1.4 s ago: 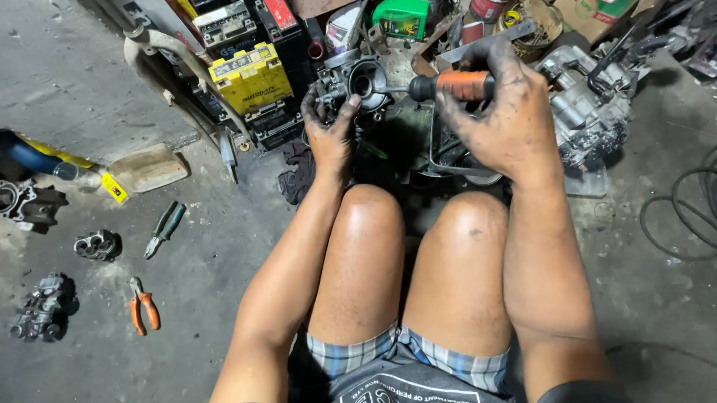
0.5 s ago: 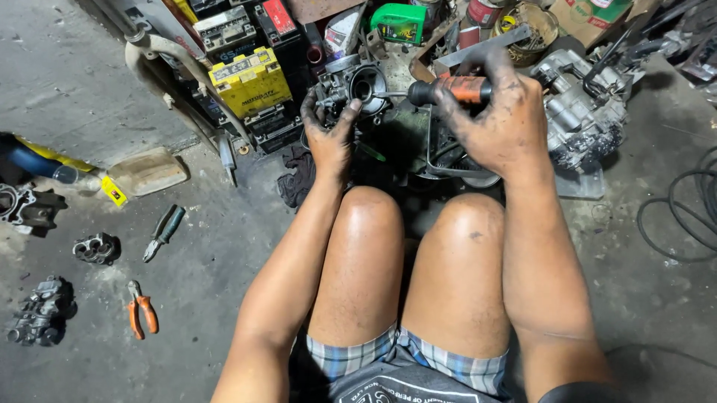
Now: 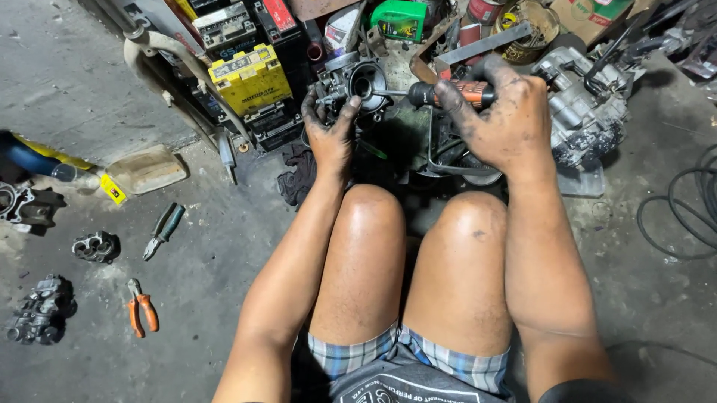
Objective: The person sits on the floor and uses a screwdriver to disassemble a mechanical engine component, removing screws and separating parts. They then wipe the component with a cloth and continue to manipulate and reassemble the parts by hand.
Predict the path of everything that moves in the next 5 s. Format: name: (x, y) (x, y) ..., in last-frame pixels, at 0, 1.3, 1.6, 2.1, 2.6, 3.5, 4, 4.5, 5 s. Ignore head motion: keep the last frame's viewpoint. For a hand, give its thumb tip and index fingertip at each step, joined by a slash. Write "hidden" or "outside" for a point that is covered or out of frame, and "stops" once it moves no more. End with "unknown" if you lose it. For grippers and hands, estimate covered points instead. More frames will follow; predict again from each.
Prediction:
right hand: (437, 86)/(473, 84) (438, 93)/(466, 87) (442, 91)/(479, 88) (434, 106)/(477, 67) (441, 114)/(458, 85) (438, 96)/(472, 90) (431, 115)/(459, 95) (445, 104)/(468, 103) (441, 103)/(474, 95)

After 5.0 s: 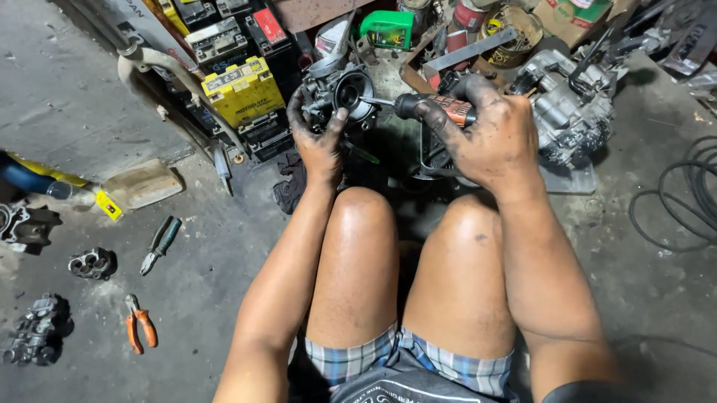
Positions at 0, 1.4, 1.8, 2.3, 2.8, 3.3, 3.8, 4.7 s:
metal carburetor body: (341, 96) (334, 91) (326, 97) (328, 105) (329, 107) (351, 103) (382, 105) (428, 87)
orange and black screwdriver: (430, 109) (461, 73) (418, 104) hidden hidden hidden hidden hidden
metal slide with black rubber diaphragm: hidden (467, 145) (467, 145) (467, 145) (467, 145) (470, 146) (474, 147) (525, 103)
left hand: (342, 114)/(303, 91) (324, 108)/(304, 96) (299, 111)/(314, 102) (300, 110)/(284, 117) (297, 112)/(290, 115) (317, 114)/(333, 104) (356, 113)/(364, 107) (440, 104)/(395, 71)
right hand: (423, 105)/(456, 96) (475, 68)/(478, 59) (419, 114)/(423, 104) (401, 165)/(396, 136) (390, 137)/(384, 138) (459, 111)/(468, 112) (482, 145)/(491, 127) (527, 113)/(534, 95)

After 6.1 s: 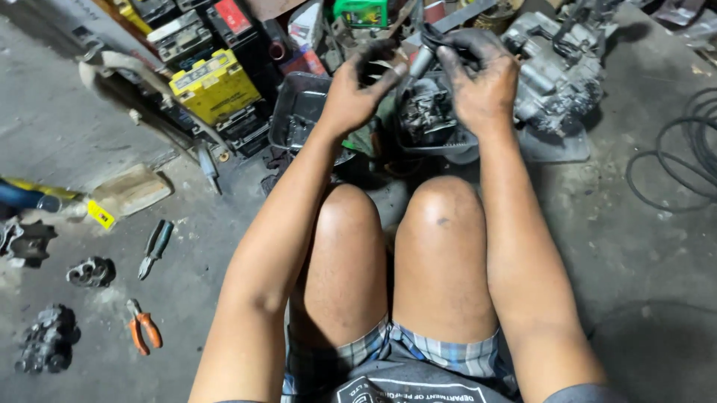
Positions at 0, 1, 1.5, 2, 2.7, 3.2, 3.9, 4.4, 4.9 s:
metal slide with black rubber diaphragm: (425, 54) (276, 103) (277, 96) (280, 95) (276, 80) (275, 83) (273, 88) (273, 79) (267, 84)
green-handled toothbrush: (351, 144) (339, 121) (316, 101) (313, 104) (310, 102) (314, 98) (312, 105) stops
left hand: (400, 72)/(392, 50) (280, 113)/(268, 111) (277, 104)/(271, 107) (277, 98)/(275, 104) (267, 95)/(266, 97) (260, 93)/(267, 91) (258, 96)/(267, 89) (253, 91)/(265, 96) (257, 95)/(261, 88)
right hand: (442, 54)/(447, 44) (344, 130)/(347, 110) (327, 109)/(333, 102) (329, 112)/(335, 107) (330, 110)/(331, 108) stops

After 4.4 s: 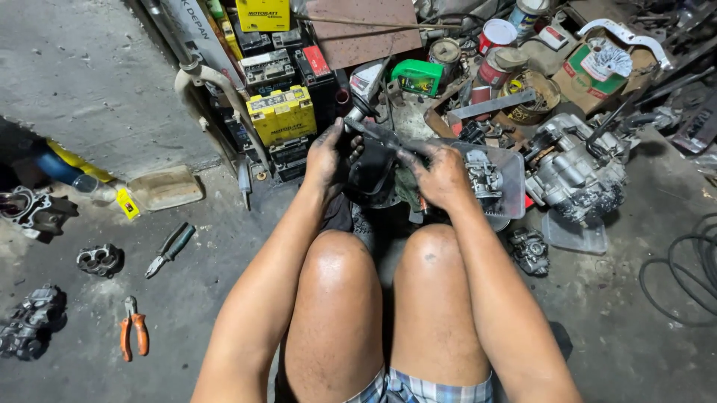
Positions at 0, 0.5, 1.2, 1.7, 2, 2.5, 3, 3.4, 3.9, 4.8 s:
metal slide with black rubber diaphragm: (356, 114) (349, 117) (352, 119) (350, 114) (355, 113) (342, 108) (352, 109) (351, 114) (346, 115) (347, 109)
green-handled toothbrush: (390, 140) (392, 142) (392, 147) (390, 142) (392, 138) (418, 130) (413, 160) (412, 162) (406, 124) (394, 130)
right hand: (405, 154)/(407, 149) (409, 152)/(407, 147) (404, 158)/(405, 152) (406, 157)/(406, 152) (410, 152)/(410, 147) (436, 148)/(440, 144) (423, 170)/(430, 168) (419, 169)/(424, 166) (423, 136)/(425, 134) (410, 144)/(414, 135)

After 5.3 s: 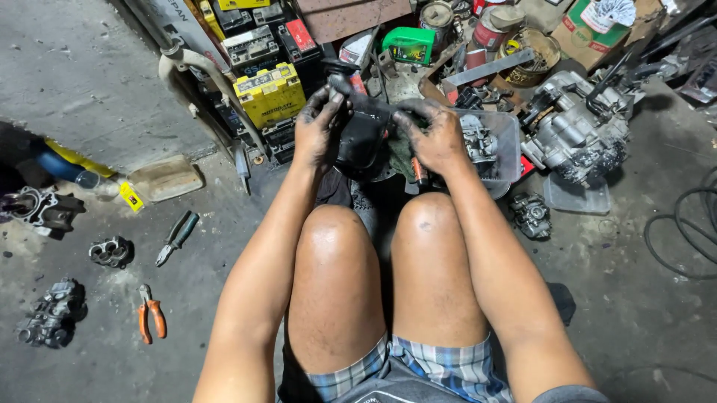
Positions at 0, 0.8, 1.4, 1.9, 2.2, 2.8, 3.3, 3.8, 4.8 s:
metal slide with black rubber diaphragm: (337, 82) (334, 79) (334, 81) (340, 88) (346, 89) (347, 85) (345, 82) (319, 82) (337, 77)
green-handled toothbrush: (381, 106) (386, 102) (380, 99) (380, 101) (386, 100) (389, 92) (389, 92) (396, 102) (384, 100)
left hand: (338, 96)/(332, 88) (322, 90)/(337, 86) (331, 97)/(336, 88) (328, 93)/(341, 97) (339, 96)/(350, 95) (335, 92)/(349, 101) (337, 92)/(342, 90) (303, 89)/(323, 89) (330, 94)/(335, 80)
right hand: (397, 117)/(398, 109) (401, 112)/(407, 102) (404, 116)/(408, 103) (399, 115)/(405, 104) (403, 113)/(406, 102) (405, 108)/(410, 97) (408, 110)/(415, 95) (417, 118)/(417, 107) (400, 112)/(406, 104)

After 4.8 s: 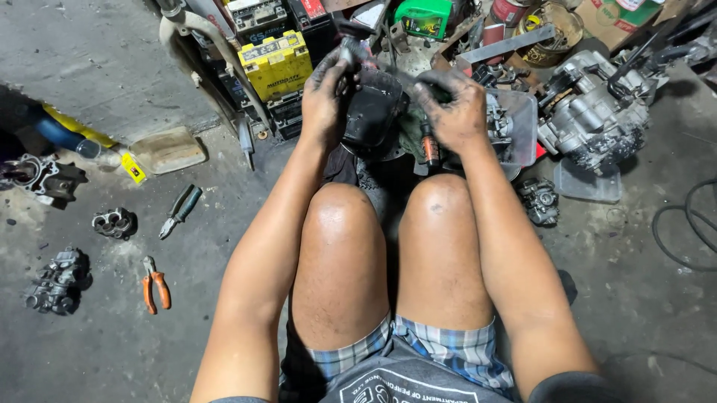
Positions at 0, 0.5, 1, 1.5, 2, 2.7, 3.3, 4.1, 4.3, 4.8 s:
metal carburetor body: (499, 121) (499, 121) (499, 121) (499, 121) (499, 121) (499, 121) (499, 121) (499, 121) (516, 130) (510, 133)
metal slide with black rubber diaphragm: (348, 47) (340, 49) (346, 46) (349, 49) (339, 48) (383, 50) (506, 58) (595, 103) (593, 103) (604, 97)
green-handled toothbrush: (398, 74) (391, 83) (411, 116) (395, 73) (408, 124) (407, 141) (407, 141) (407, 141) hidden hidden
left hand: (340, 65)/(346, 50) (331, 69)/(334, 50) (347, 68)/(341, 54) (344, 66)/(346, 56) (322, 63)/(337, 56) (377, 80)/(373, 54) (479, 87)/(477, 66) (535, 143)/(526, 86) (504, 155)/(517, 89) (485, 160)/(502, 101)
right hand: (415, 87)/(421, 79) (418, 96)/(421, 88) (417, 122)/(420, 112) (414, 91)/(418, 80) (410, 128)/(411, 116) (398, 105)/(419, 76) (482, 75)/(494, 61) (564, 112)/(592, 96) (563, 114)/(604, 92) (568, 106)/(613, 84)

